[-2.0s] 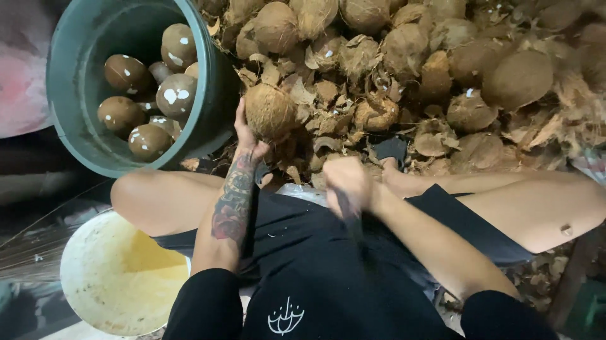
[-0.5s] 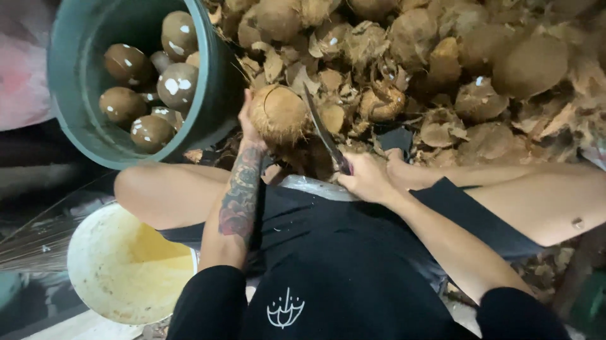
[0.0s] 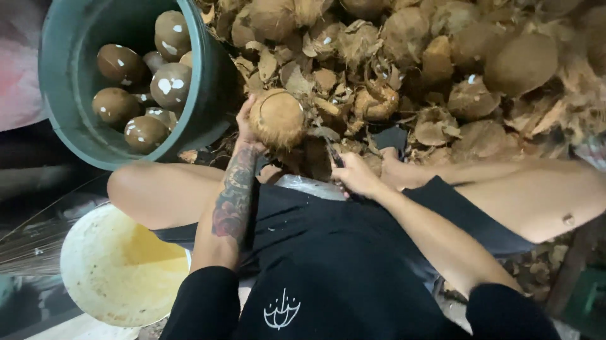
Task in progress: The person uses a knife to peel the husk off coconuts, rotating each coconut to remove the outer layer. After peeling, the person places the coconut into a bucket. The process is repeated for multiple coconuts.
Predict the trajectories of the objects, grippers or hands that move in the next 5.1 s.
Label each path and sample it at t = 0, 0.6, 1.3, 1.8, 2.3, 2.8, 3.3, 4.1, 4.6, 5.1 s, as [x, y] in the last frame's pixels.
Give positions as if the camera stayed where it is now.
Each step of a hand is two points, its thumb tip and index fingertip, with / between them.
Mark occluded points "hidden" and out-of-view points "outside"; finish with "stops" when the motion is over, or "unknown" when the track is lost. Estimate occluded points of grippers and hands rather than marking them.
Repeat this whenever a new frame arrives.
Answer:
brown coconut: [277, 119] [271, 110] [275, 110] [270, 102] [275, 102] [269, 112] [270, 114] [268, 108] [279, 100] [277, 107]
curved knife: [330, 147] [326, 144] [330, 103] [332, 121] [330, 136] [308, 137] [413, 216] [332, 146] [316, 131] [416, 211]
left hand: [247, 93]/[271, 92] [235, 93]/[260, 82] [256, 94]/[274, 91] [238, 93]/[261, 82] [249, 90]/[271, 86] [246, 92]/[271, 89] [244, 96]/[268, 92] [236, 94]/[255, 89] [260, 97]/[271, 91] [251, 94]/[273, 91]
right hand: [333, 177]/[338, 178] [333, 184]/[340, 188] [337, 162]/[344, 160] [335, 165]/[341, 169] [329, 169]/[331, 171] [324, 172]/[328, 171] [336, 169]/[338, 164] [333, 177]/[338, 178] [319, 167]/[321, 169] [332, 160]/[337, 166]

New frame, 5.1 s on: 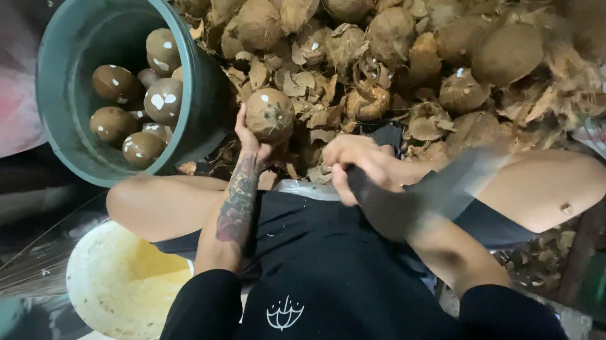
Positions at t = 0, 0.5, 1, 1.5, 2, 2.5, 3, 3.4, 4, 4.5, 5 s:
brown coconut: [270, 114] [271, 117] [267, 116] [259, 98] [269, 108] [268, 109] [272, 116] [268, 109] [272, 107] [271, 109] [267, 115]
curved knife: [412, 206] [402, 129] [342, 97] [336, 114] [335, 151] [301, 130] [369, 191] [333, 123] [302, 133] [357, 203] [405, 176]
left hand: [243, 104]/[265, 99] [246, 102]/[267, 99] [239, 104]/[262, 97] [211, 100]/[246, 80] [241, 97]/[260, 94] [248, 97]/[265, 95] [249, 97]/[270, 100] [239, 103]/[264, 92] [254, 102]/[269, 95] [251, 95]/[268, 94] [243, 100]/[260, 95]
right hand: [325, 162]/[331, 167] [338, 154]/[343, 162] [335, 158]/[341, 158] [337, 157]/[339, 158] [326, 171]/[327, 176] [320, 160]/[321, 159] [332, 162]/[337, 166] [322, 174]/[328, 171] [324, 172]/[328, 172] [319, 169]/[321, 171] [328, 161]/[331, 166]

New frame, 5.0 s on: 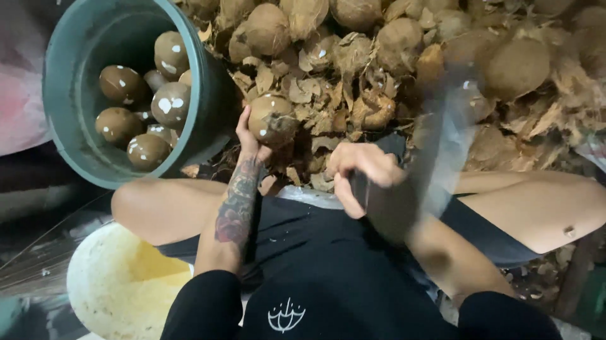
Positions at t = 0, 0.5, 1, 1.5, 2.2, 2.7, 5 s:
curved knife: [412, 189] [366, 100] [319, 138] [315, 150] [359, 112] [329, 142] [136, 288]
left hand: [249, 105]/[265, 101] [240, 102]/[261, 92] [247, 109]/[264, 98] [248, 107]/[264, 97] [230, 104]/[250, 95] [257, 108]/[274, 97] unknown
right hand: [334, 171]/[337, 176] [337, 168]/[343, 171] [317, 197]/[320, 195] [329, 187]/[334, 185] [322, 190]/[329, 192] [337, 184]/[342, 185] [199, 300]/[197, 301]

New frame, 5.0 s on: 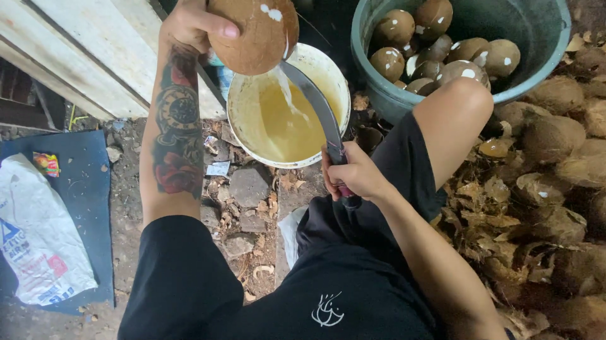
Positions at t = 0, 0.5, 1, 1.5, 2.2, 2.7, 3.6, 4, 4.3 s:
brown coconut: hidden hidden hidden [507, 167] [487, 168] [471, 175] [470, 172] [473, 170] [472, 166]
curved knife: [327, 121] [335, 124] [503, 118] outside [551, 240] outside [580, 267] [510, 222] [502, 210]
right hand: [328, 179]/[331, 179] [336, 182]/[339, 175] [416, 182]/[432, 174] [553, 292]/[564, 306] [478, 238]/[486, 238] [581, 325]/[585, 335] [476, 261]/[489, 267] [454, 234]/[468, 234] [462, 219]/[480, 221]

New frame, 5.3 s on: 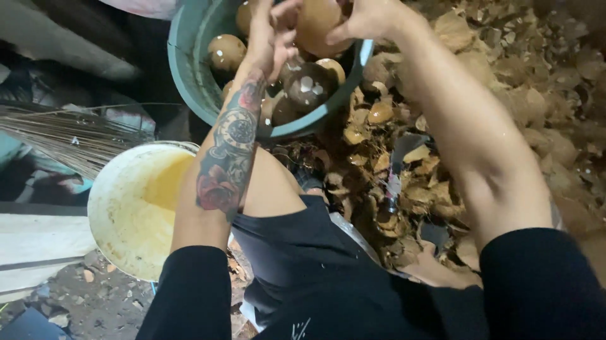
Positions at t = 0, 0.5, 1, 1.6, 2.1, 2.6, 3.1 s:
brown coconut: [320, 25] [331, 49] stops
curved knife: [399, 165] [399, 165] [405, 157] [435, 186] [513, 160] [493, 156] [501, 164]
left hand: outside/[306, 2] [285, 11]/[310, 45] [346, 57]/[342, 69] [366, 129]/[363, 129] [327, 136]/[311, 143] [324, 144]/[312, 158] [340, 148]/[328, 157]
right hand: [332, 45]/[333, 12] [345, 53]/[319, 28] [389, 175]/[401, 175] [440, 204]/[445, 210] [503, 187]/[536, 180] [495, 193]/[511, 187] [426, 163]/[429, 143]

